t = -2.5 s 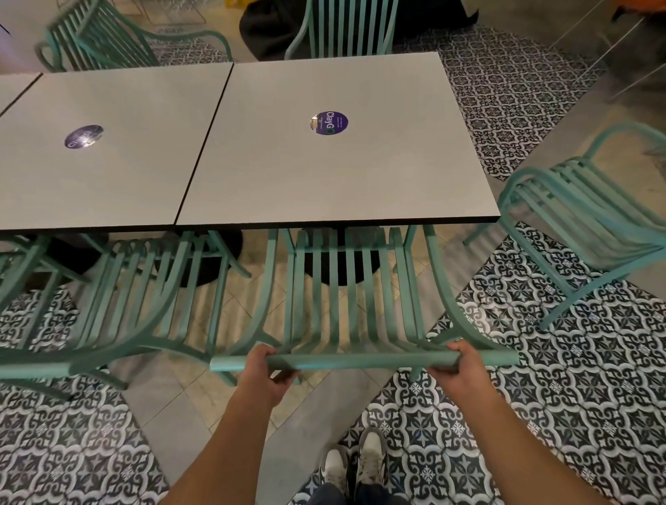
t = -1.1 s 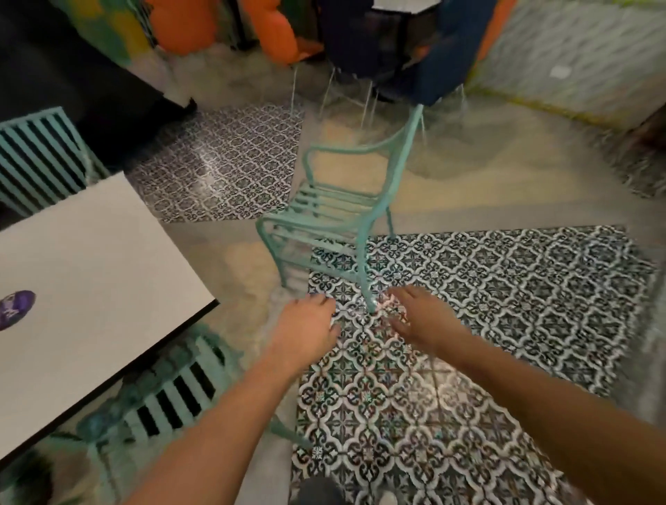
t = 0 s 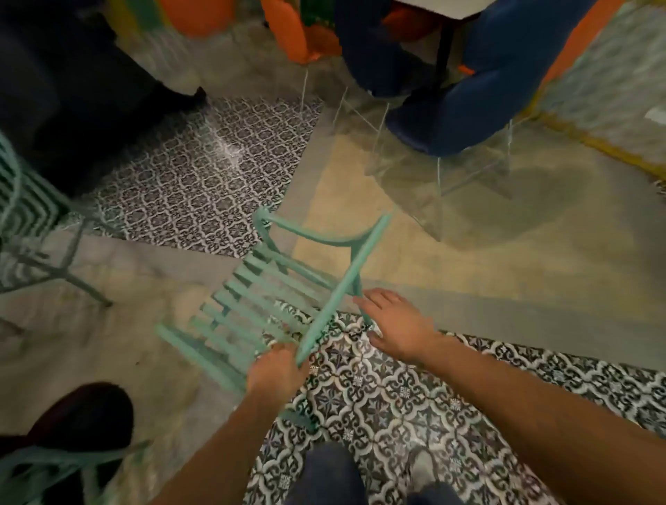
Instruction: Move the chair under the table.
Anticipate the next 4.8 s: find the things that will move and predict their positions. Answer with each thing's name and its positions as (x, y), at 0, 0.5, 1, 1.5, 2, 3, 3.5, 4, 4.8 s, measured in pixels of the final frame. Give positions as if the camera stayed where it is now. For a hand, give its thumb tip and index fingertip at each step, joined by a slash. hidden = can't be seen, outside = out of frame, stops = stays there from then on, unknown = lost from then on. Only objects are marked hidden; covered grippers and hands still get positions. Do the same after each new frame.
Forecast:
green slatted armchair: (273, 300) (283, 323) (287, 325) (283, 323) (278, 326) (250, 317) (249, 310) (245, 311) (236, 313)
left hand: (311, 357)/(298, 350) (315, 351)/(311, 349) (304, 349)/(300, 356) (312, 350)/(313, 356) (335, 315)/(331, 321) (302, 255)/(304, 263) (298, 221)/(293, 251) (294, 267)/(303, 270) (282, 258)/(286, 268)
right hand: (366, 329)/(354, 294) (349, 283)/(339, 281) (346, 282)/(336, 290) (348, 278)/(335, 286) (350, 247)/(347, 256) (285, 199)/(285, 204) (288, 192)/(273, 204) (256, 174)/(261, 179) (248, 183)/(243, 179)

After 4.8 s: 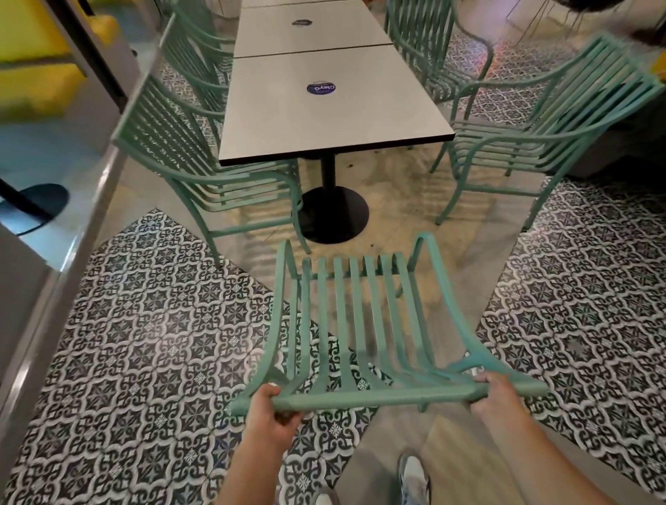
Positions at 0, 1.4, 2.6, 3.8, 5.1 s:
green slatted armchair: (359, 328) (361, 252) (354, 252) (357, 250) (464, 174)
left hand: (285, 388)/(286, 390) (316, 264)/(317, 269) (301, 268)/(301, 273) (306, 266)/(310, 268) (442, 192)/(437, 183)
right hand: (469, 381)/(480, 376) (453, 248)/(457, 245) (440, 251)/(443, 248) (444, 249)/(448, 245) (522, 205)/(528, 192)

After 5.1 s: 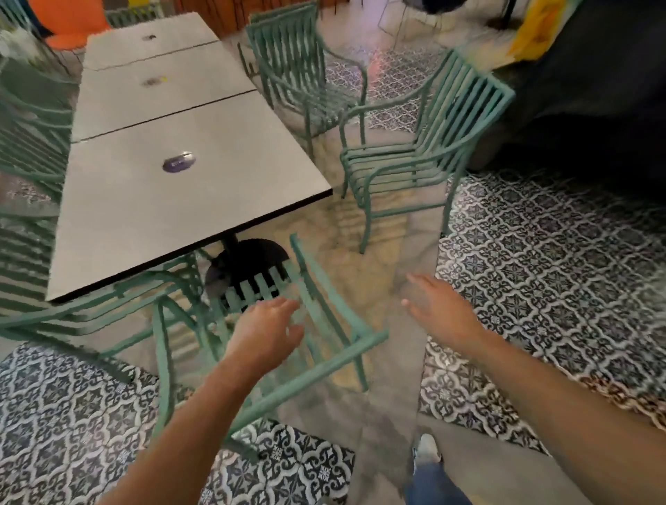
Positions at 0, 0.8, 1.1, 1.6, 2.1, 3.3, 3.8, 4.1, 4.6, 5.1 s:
green slatted armchair: (416, 156) (416, 156) (416, 156) (416, 156) (423, 139) (419, 125) (401, 114) (389, 104) (393, 80) (391, 90)
left hand: (302, 318)/(300, 298) (525, 145)/(514, 134) (552, 97)/(539, 93) (549, 59)/(533, 61) (498, 57)/(485, 57) (481, 86)/(478, 93) (451, 89)/(448, 97) (432, 87)/(431, 94) (419, 80)/(421, 97) (440, 96)/(436, 102)
right hand: (400, 299)/(407, 273) (570, 160)/(569, 141) (593, 101)/(593, 83) (582, 56)/(574, 45) (513, 50)/(500, 42) (455, 66)/(453, 76) (427, 69)/(425, 78) (407, 67)/(406, 77) (390, 49)/(375, 59) (380, 61)/(377, 71)

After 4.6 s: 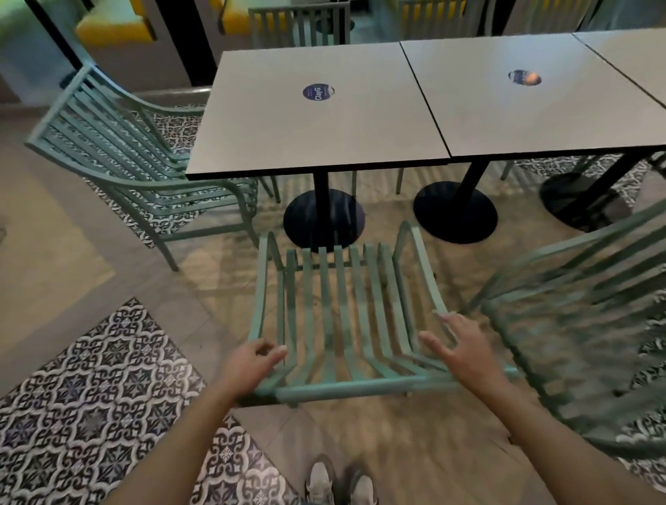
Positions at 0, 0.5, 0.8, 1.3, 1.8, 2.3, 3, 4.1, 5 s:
green slatted armchair: (343, 318) (342, 322) (342, 308) (320, 250) (313, 217) (313, 197) (315, 185) (312, 180) (427, 228)
left hand: (288, 349)/(275, 355) (235, 377)/(248, 380) (238, 363)/(248, 364) (224, 297)/(232, 302) (230, 259)/(237, 267) (234, 234)/(240, 242) (240, 224)/(242, 231) (270, 209)/(278, 228) (566, 315)/(556, 305)
right hand: (420, 333)/(435, 314) (477, 357)/(473, 360) (472, 338)/(468, 339) (436, 278)/(437, 287) (422, 242)/(425, 254) (415, 216)/(418, 224) (416, 208)/(416, 209) (407, 205)/(432, 200) outside

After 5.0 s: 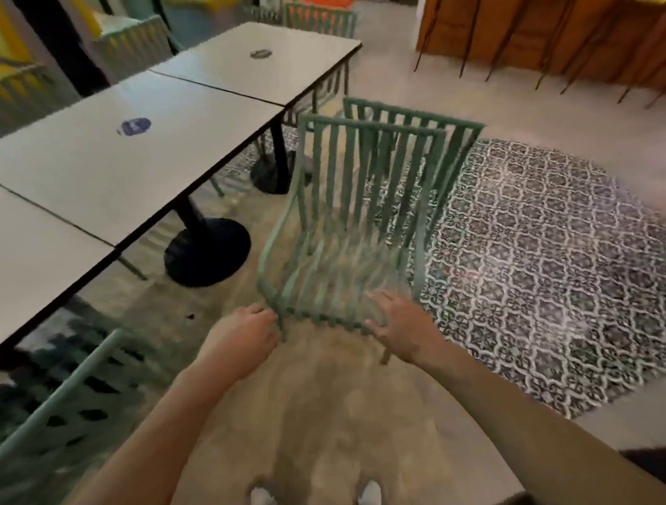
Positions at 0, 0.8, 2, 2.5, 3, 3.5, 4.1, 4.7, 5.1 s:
green slatted armchair: (432, 151) (432, 151) (436, 103) (428, 107) (437, 92) (441, 85) (363, 155) stops
left hand: (276, 327)/(272, 320) (460, 149)/(455, 143) (394, 110)/(394, 104) (392, 112)/(391, 112) (403, 93)/(402, 95) (408, 85)/(407, 87) (396, 78)/(384, 87) (384, 112)/(389, 127) (406, 137)/(395, 139)
right hand: (363, 318)/(366, 289) (506, 166)/(507, 148) (459, 117)/(454, 108) (454, 117)/(448, 114) (461, 102)/(455, 99) (464, 93)/(459, 91) (420, 82)/(411, 82) (355, 106)/(349, 120) (336, 129)/(336, 133)

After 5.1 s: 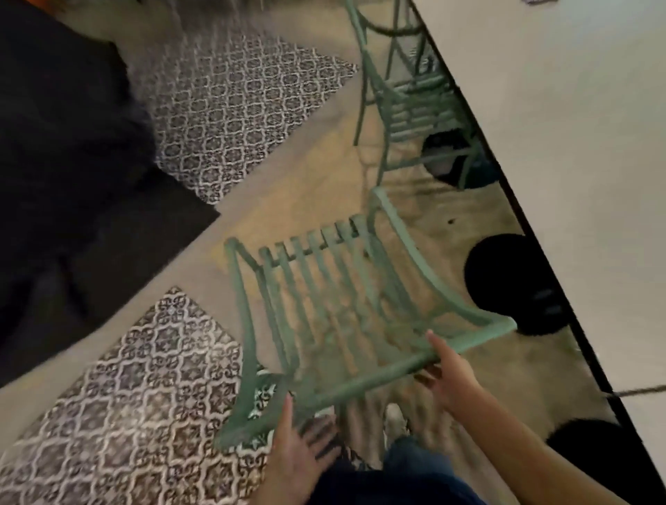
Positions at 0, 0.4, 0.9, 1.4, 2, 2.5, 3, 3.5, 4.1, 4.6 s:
green slatted armchair: (338, 318) (339, 311) (332, 310) (304, 304) (283, 259) (268, 225) (230, 191) (251, 205) (290, 196) (319, 173)
left hand: (292, 391)/(322, 407) (288, 398)/(285, 395) (283, 384)/(278, 383) (212, 344)/(209, 347) (190, 260)/(191, 257) (200, 208)/(195, 206) (189, 176)/(201, 158) (190, 215)/(214, 213) (243, 188)/(256, 185) (277, 172)/(285, 168)
right hand: (422, 332)/(424, 340) (435, 333)/(435, 333) (424, 340)/(430, 341) (363, 363)/(366, 363) (300, 325)/(302, 326) (261, 294)/(261, 297) (226, 270)/(260, 280) (212, 263)/(249, 290) (234, 234)/(265, 266) (264, 211)/(293, 251)

